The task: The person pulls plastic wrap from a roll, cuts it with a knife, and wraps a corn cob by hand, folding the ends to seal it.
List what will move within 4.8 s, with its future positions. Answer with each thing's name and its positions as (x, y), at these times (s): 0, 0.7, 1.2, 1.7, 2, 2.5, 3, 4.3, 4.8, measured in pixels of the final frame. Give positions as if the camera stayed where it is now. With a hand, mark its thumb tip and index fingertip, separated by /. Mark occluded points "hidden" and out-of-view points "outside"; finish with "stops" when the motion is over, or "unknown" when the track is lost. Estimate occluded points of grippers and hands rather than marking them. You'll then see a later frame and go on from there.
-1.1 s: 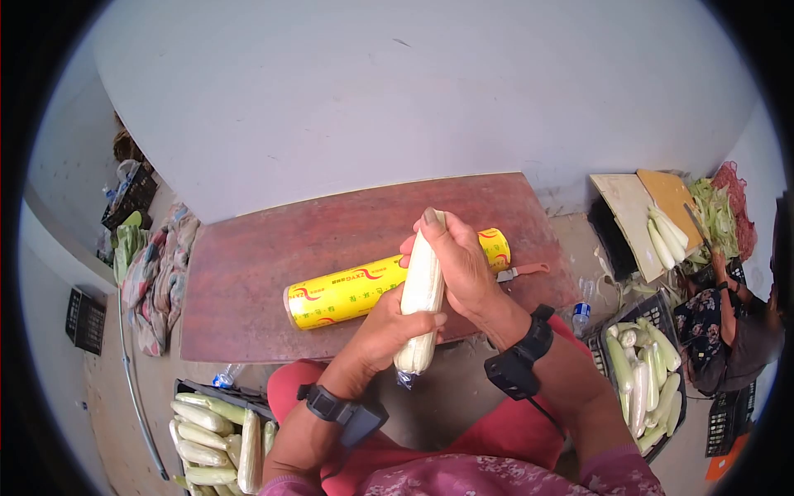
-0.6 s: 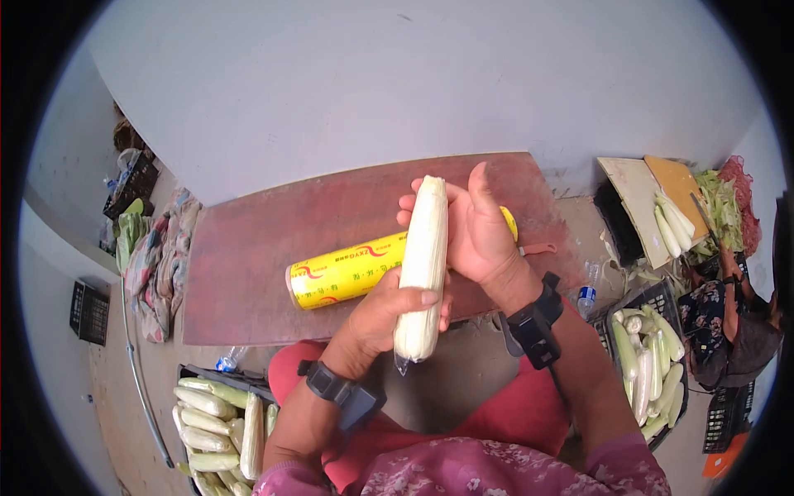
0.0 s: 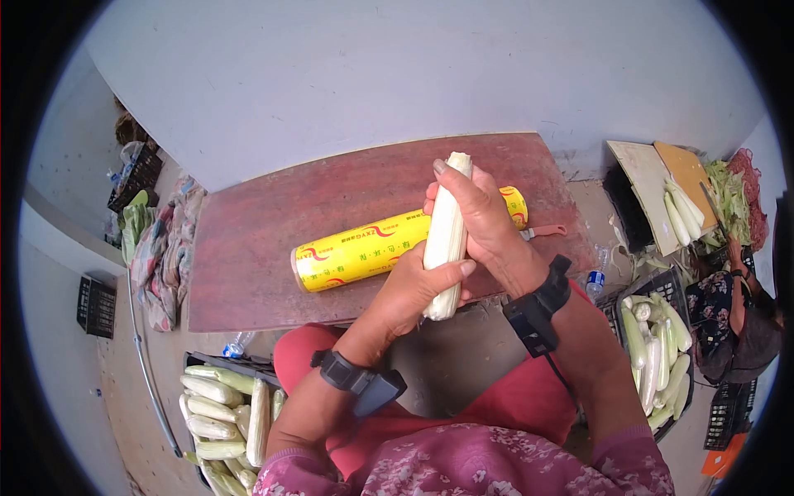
pale corn cob in plastic wrap: (447, 237) (455, 210) (443, 201) (456, 206) (455, 207) (456, 216) (469, 199) (460, 201) (458, 200)
left hand: (468, 262)/(460, 254) (461, 265)/(432, 230) (439, 246)/(443, 239) (447, 244)/(452, 244) (469, 259)/(456, 242) (478, 287)/(458, 232) (457, 271)/(459, 265) (457, 262)/(424, 202) (417, 236)/(430, 213)
right hand: (439, 163)/(438, 173) (474, 137)/(461, 154) (489, 135)/(440, 146) (456, 150)/(455, 159) (457, 147)/(455, 161) (458, 147)/(454, 165) (479, 134)/(472, 152) (476, 135)/(463, 154) (475, 131)/(463, 150)

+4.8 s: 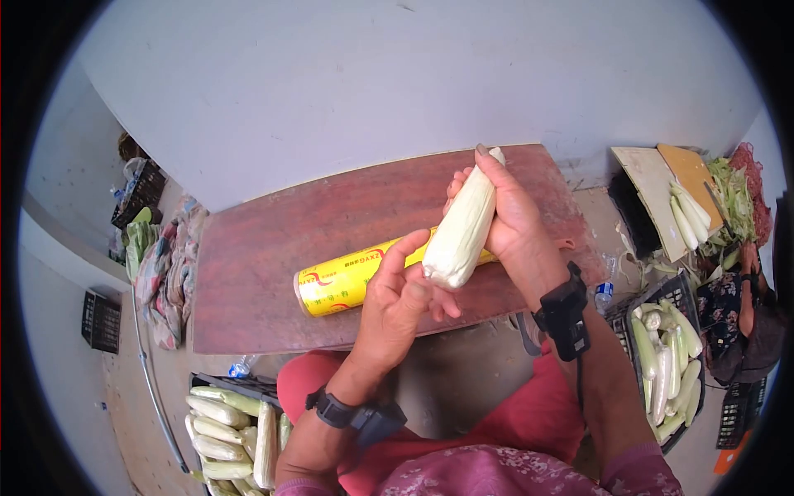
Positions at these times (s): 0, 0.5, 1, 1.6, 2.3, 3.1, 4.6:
pale corn cob in plastic wrap: (464, 223) (467, 213) (499, 212) (512, 214) (474, 223) (466, 240) (482, 227)
left hand: (422, 267)/(435, 238) (457, 280)/(450, 265) (487, 296)/(481, 260) (524, 270)/(490, 235) (490, 295)/(472, 265) (471, 325)/(468, 296) (426, 258)/(439, 248)
right hand: (479, 148)/(468, 169) (474, 148)/(462, 162) (508, 139)/(494, 153) (507, 159)/(503, 167) (493, 150)/(462, 175) (489, 164)/(443, 173) (505, 140)/(498, 158)

